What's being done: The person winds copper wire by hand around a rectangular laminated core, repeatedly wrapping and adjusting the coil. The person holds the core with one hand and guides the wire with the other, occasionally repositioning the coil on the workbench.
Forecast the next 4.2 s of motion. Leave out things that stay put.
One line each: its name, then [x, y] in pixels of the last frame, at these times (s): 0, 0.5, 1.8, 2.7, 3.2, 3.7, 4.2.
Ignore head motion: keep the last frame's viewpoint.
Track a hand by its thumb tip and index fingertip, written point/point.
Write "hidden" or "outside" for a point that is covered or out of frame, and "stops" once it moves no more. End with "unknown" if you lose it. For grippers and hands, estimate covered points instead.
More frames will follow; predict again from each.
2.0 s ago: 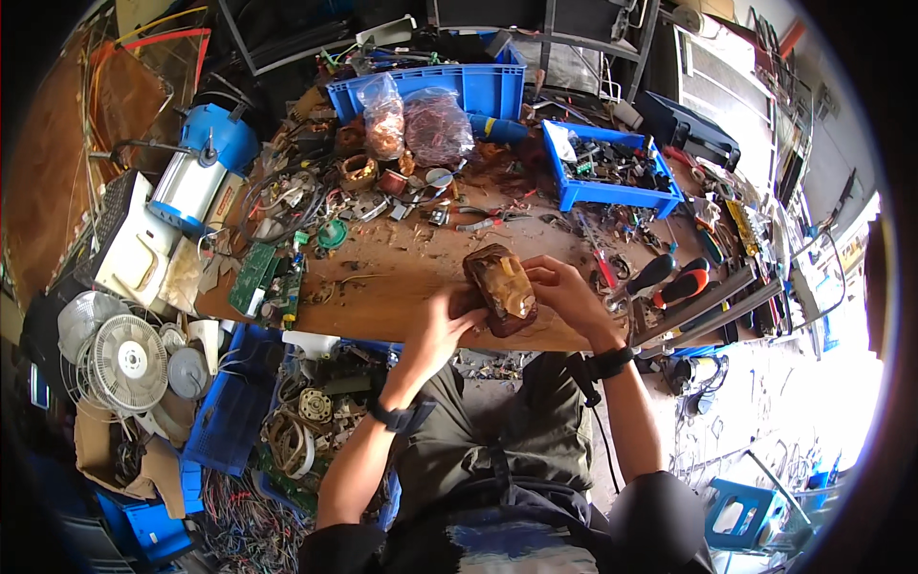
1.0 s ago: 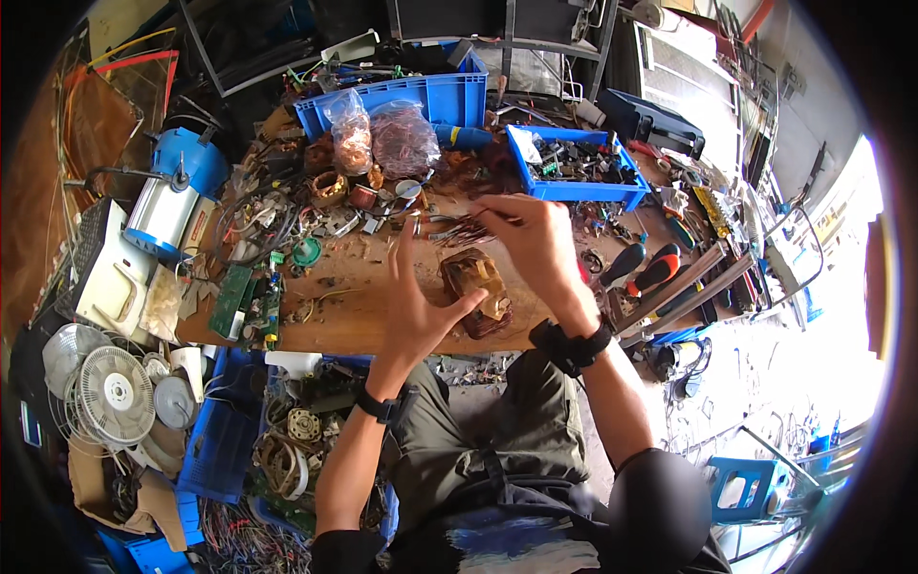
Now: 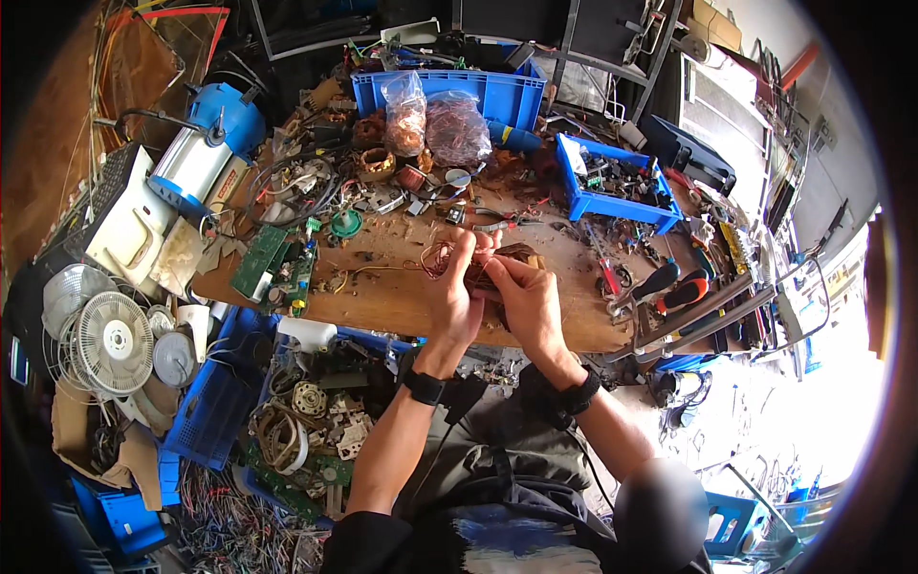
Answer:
bundle of copper wire: [456, 263] [461, 277] [430, 273] [479, 305] [473, 304] [482, 300] [600, 229]
left hand: [452, 231]/[466, 244] [434, 229]/[443, 262] [451, 261]/[430, 249] [477, 320]/[478, 287] [482, 311]/[480, 275] [483, 298]/[485, 283] [481, 281]/[461, 239]
right hand: [487, 260]/[479, 255] [477, 306]/[480, 286] [538, 291]/[553, 274] [532, 283]/[518, 272] [532, 285]/[520, 269] [534, 281]/[524, 266] [585, 224]/[590, 215]

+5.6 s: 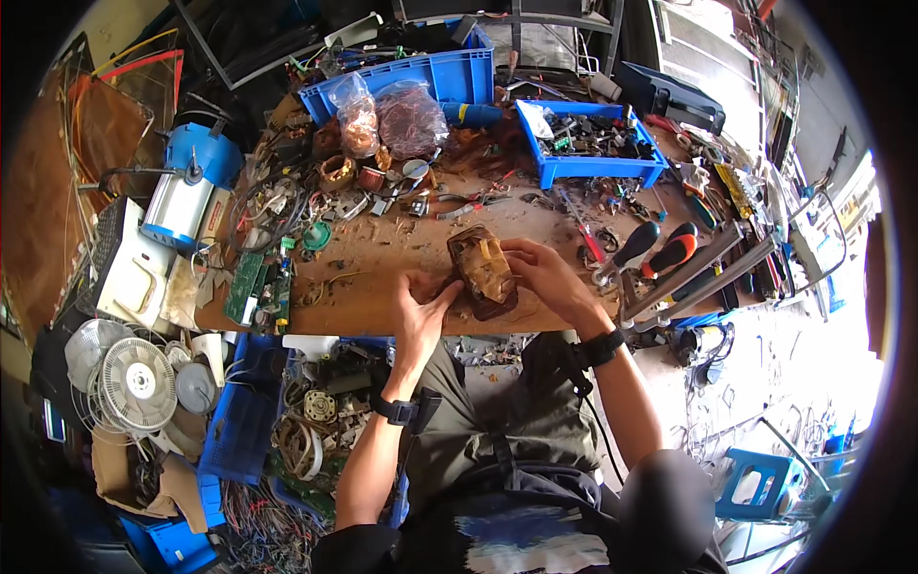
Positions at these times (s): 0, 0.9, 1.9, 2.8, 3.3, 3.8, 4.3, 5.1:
bundle of copper wire: [438, 291] [453, 287] [428, 274] [445, 293] [534, 214] [420, 267] [435, 289] [451, 282]
left hand: [455, 284]/[437, 280] [459, 284]/[462, 270] [424, 286]/[419, 263] [438, 302]/[440, 292] [440, 281]/[445, 268] [422, 283]/[422, 266] [428, 297]/[424, 290] [464, 284]/[466, 275]
right hand: [505, 258]/[494, 248] [505, 261]/[499, 247] [463, 233]/[465, 222] [497, 269]/[493, 260] [519, 214]/[526, 197] [422, 269]/[428, 243] [508, 255]/[497, 252] [506, 261]/[498, 255]

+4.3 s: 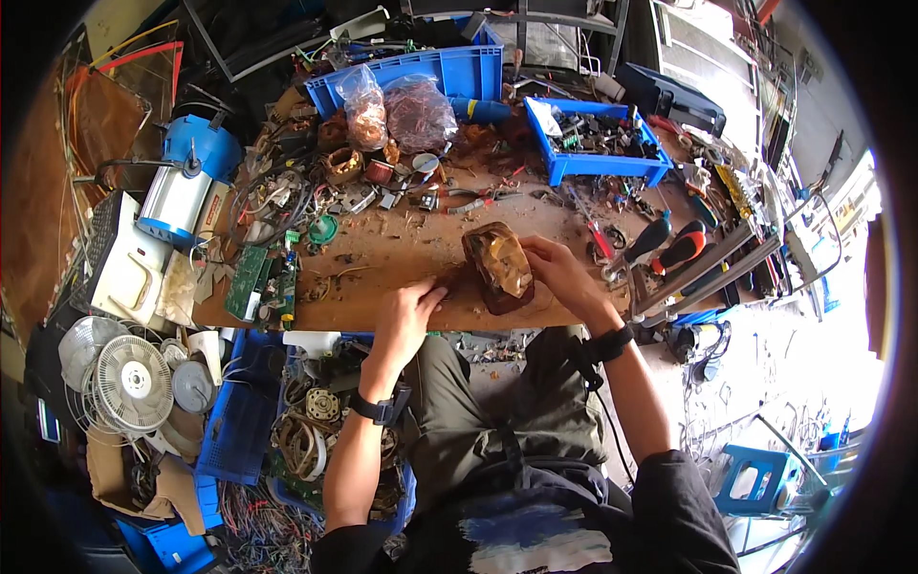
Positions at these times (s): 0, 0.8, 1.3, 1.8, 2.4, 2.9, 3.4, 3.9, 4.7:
bundle of copper wire: [446, 284] [462, 277] [532, 253] [477, 199] [445, 291] [462, 278] [458, 278] [536, 237] [434, 265]
left hand: [439, 292]/[435, 285] [476, 279]/[477, 270] [463, 284]/[465, 283] [433, 250]/[409, 215] [436, 306]/[433, 287] [469, 272]/[468, 263] [463, 280]/[454, 264] [483, 273]/[485, 262] [439, 282]/[434, 267]
right hand: [520, 251]/[508, 248] [518, 257]/[508, 251] [521, 250]/[516, 246] [454, 197]/[463, 188] [515, 223]/[517, 208] [518, 261]/[508, 255] [523, 256]/[507, 254] [550, 223]/[529, 234] [453, 270]/[438, 245]

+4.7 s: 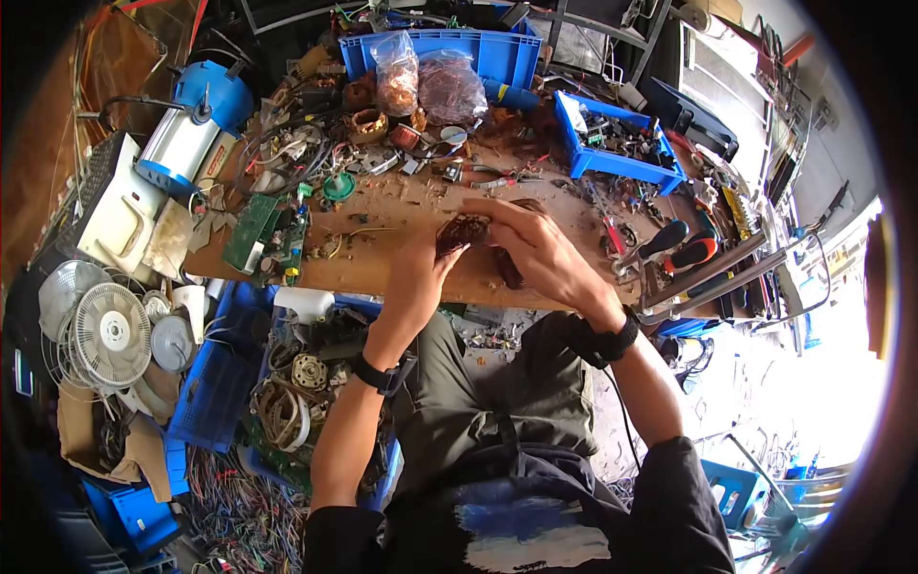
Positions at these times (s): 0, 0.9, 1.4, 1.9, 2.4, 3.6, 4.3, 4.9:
rectangular brown transformer core: [519, 244] [519, 244] [516, 244] [508, 242] [507, 242] [527, 227] [522, 241] [520, 242]
bundle of copper wire: [462, 232] [476, 253] [464, 264] [475, 244] [472, 252] [455, 247] [484, 246] [561, 228]
left hand: [461, 252]/[456, 237] [483, 269]/[465, 247] [472, 274]/[463, 247] [484, 250]/[487, 239] [470, 252]/[472, 240] [453, 265]/[442, 229] [496, 253]/[496, 233] [476, 247]/[473, 231]
right hand: [488, 237]/[474, 211] [554, 213]/[556, 212] [546, 237]/[532, 232] [532, 238]/[524, 224] [531, 241]/[524, 229] [473, 240]/[493, 229] [550, 239]/[541, 225] [558, 219]/[559, 212]

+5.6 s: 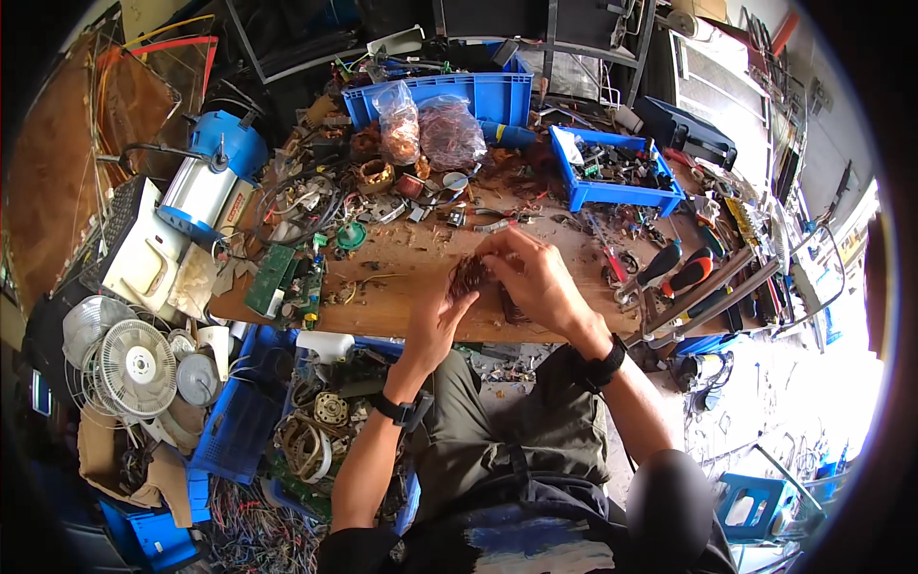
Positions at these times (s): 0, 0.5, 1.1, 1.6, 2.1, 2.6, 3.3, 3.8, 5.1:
bundle of copper wire: [469, 276] [457, 301] [486, 290] [484, 284] [592, 210] [472, 276] [486, 285] [479, 285] [475, 289]
left hand: [475, 292]/[461, 253] [466, 314]/[463, 292] [492, 295]/[487, 273] [495, 289]/[495, 271] [488, 273]/[481, 246] [464, 288]/[457, 261] [494, 291]/[493, 272] [482, 287]/[481, 276] [457, 301]/[456, 284]
right hand: [493, 261]/[488, 249] [548, 263]/[547, 249] [545, 282]/[537, 267] [536, 276]/[533, 268] [577, 204]/[585, 195] [494, 258]/[499, 247] [588, 261]/[544, 264] [545, 276]/[529, 271] [567, 234]/[564, 223]

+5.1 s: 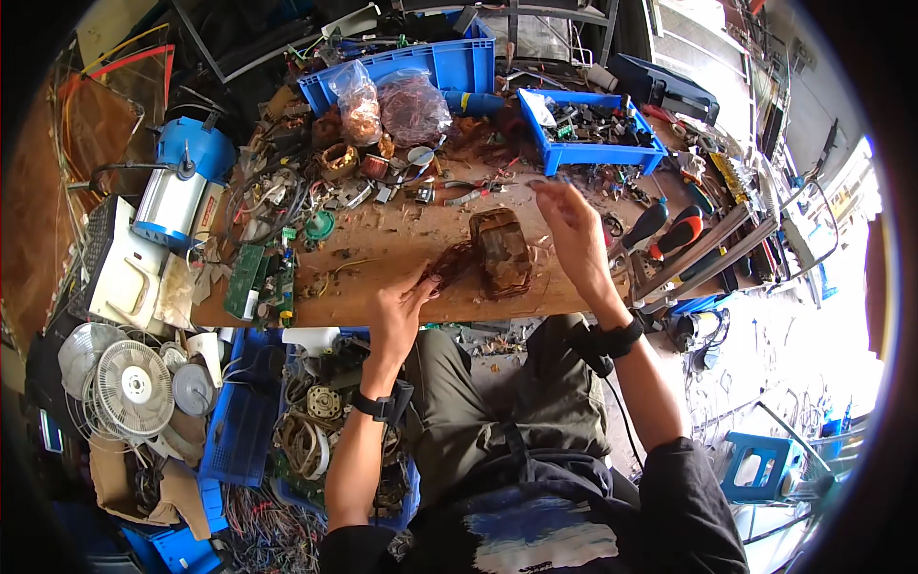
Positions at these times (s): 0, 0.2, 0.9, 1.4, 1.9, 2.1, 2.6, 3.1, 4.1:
bundle of copper wire: [449, 267] [452, 273] [533, 234] [455, 206] [453, 259] [451, 262] [458, 261] [522, 246] [459, 212]
left hand: [431, 281]/[428, 263] [434, 282]/[430, 267] [462, 261]/[467, 246] [467, 232]/[445, 185] [454, 278]/[454, 250] [450, 280]/[451, 253] [466, 270]/[464, 242] [460, 253]/[462, 239] [465, 228]/[450, 199]
right hand: [540, 200]/[535, 188] [521, 248]/[510, 238] [538, 217]/[540, 208] [452, 202]/[463, 176] [543, 225]/[543, 208] [523, 244]/[511, 241] [518, 248]/[510, 239] [528, 245]/[520, 234] [453, 211]/[452, 190]

